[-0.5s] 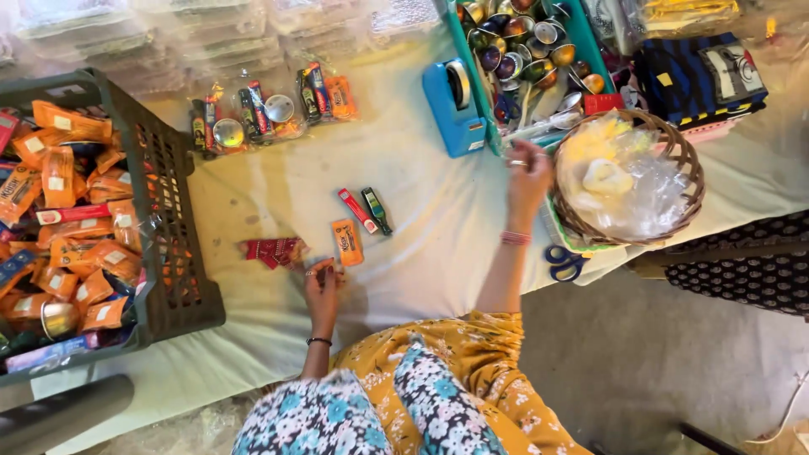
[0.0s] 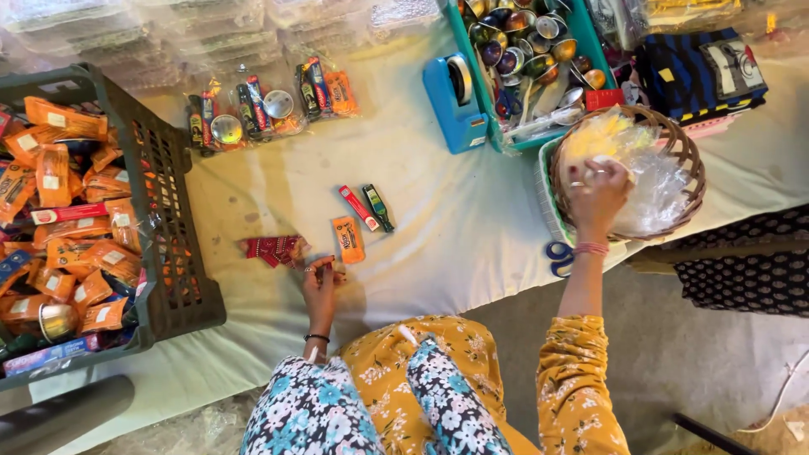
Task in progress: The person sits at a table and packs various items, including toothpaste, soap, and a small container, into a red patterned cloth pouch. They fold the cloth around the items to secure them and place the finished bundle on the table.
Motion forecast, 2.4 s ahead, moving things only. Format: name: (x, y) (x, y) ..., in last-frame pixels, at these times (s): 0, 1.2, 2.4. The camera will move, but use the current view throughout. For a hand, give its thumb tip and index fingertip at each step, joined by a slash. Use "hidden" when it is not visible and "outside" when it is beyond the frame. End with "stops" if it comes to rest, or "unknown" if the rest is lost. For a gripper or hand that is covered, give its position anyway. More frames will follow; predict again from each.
right hand: (582, 170)/(593, 167) (561, 146)/(574, 142) (610, 160)/(609, 168)

